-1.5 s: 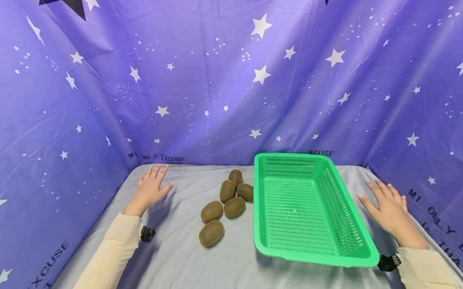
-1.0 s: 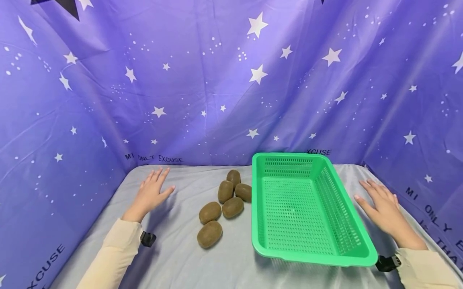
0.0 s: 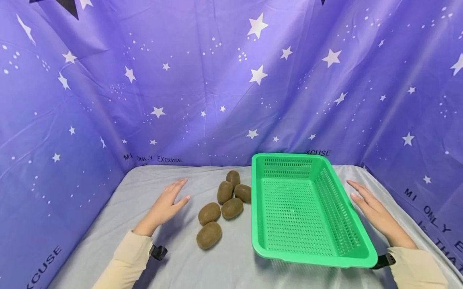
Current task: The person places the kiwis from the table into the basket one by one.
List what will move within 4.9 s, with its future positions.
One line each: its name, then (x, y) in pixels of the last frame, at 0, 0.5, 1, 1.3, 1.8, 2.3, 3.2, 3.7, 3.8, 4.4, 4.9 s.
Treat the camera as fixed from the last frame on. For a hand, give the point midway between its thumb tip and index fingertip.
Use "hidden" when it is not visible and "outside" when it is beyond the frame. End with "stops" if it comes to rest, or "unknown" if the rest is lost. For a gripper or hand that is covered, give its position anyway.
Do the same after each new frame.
brown kiwi: (209, 214) (209, 214) (209, 214) (209, 214) (209, 214) (209, 213) (207, 208) (213, 198) (215, 197) (233, 188) (255, 191)
left hand: (191, 189) (201, 194) (208, 201) (209, 203) (214, 207) (216, 210) (211, 204) (217, 196) (219, 194) (238, 184) (259, 186)
right hand: (356, 189) (355, 186) (347, 187) (346, 190) stops

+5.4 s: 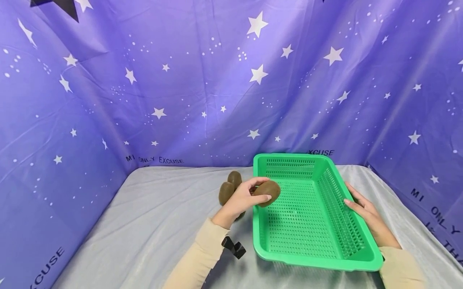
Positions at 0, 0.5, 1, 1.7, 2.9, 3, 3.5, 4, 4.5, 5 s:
brown kiwi: (267, 193) (270, 193) (302, 225) stops
left hand: (274, 188) (277, 189) (276, 192) (261, 191) (228, 210) (226, 212) (217, 219) (216, 224) (217, 228) (219, 232)

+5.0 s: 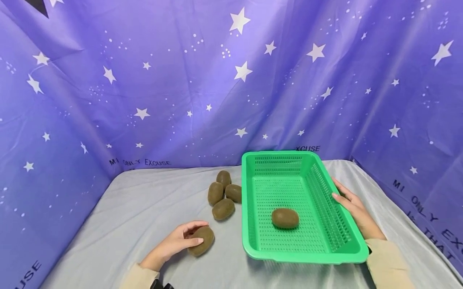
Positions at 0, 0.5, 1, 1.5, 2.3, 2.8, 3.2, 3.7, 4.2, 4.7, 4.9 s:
brown kiwi: (201, 240) (202, 241) (202, 241) (203, 238) (210, 217) (217, 209) (224, 204) (236, 199) (244, 194) (254, 195) (256, 196)
left hand: (207, 233) (208, 240) (209, 240) (209, 236) (216, 215) (222, 207) (230, 201) (242, 196) (252, 190) (262, 191) (263, 193)

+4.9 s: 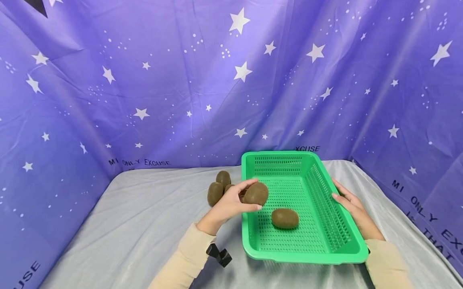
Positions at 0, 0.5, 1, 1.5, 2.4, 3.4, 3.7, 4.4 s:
brown kiwi: (255, 196) (256, 197) (256, 199) (273, 238) stops
left hand: (263, 193) (264, 195) (265, 197) (264, 200) (253, 197) (235, 195) (231, 194) (229, 197)

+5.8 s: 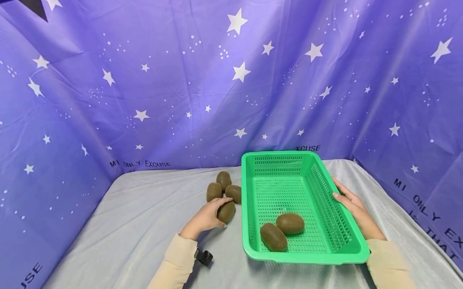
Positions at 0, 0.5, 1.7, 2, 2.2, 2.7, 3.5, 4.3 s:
brown kiwi: (226, 212) (226, 212) (224, 201) (223, 198) (223, 197) (225, 193) (237, 192) (250, 193)
left hand: (231, 213) (232, 214) (231, 199) (230, 197) (230, 196) (231, 191) (245, 187) (259, 188)

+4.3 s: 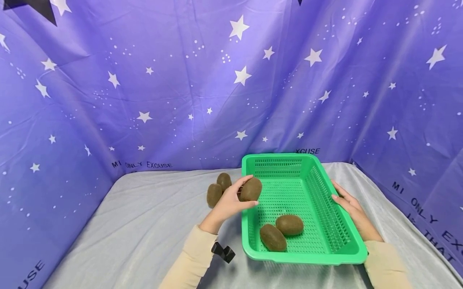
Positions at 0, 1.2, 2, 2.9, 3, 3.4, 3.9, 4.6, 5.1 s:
brown kiwi: (250, 191) (254, 194) (269, 191) stops
left hand: (259, 189) (263, 193) (261, 195) (235, 183) (234, 183) (226, 183) (221, 185) (214, 188) (214, 189)

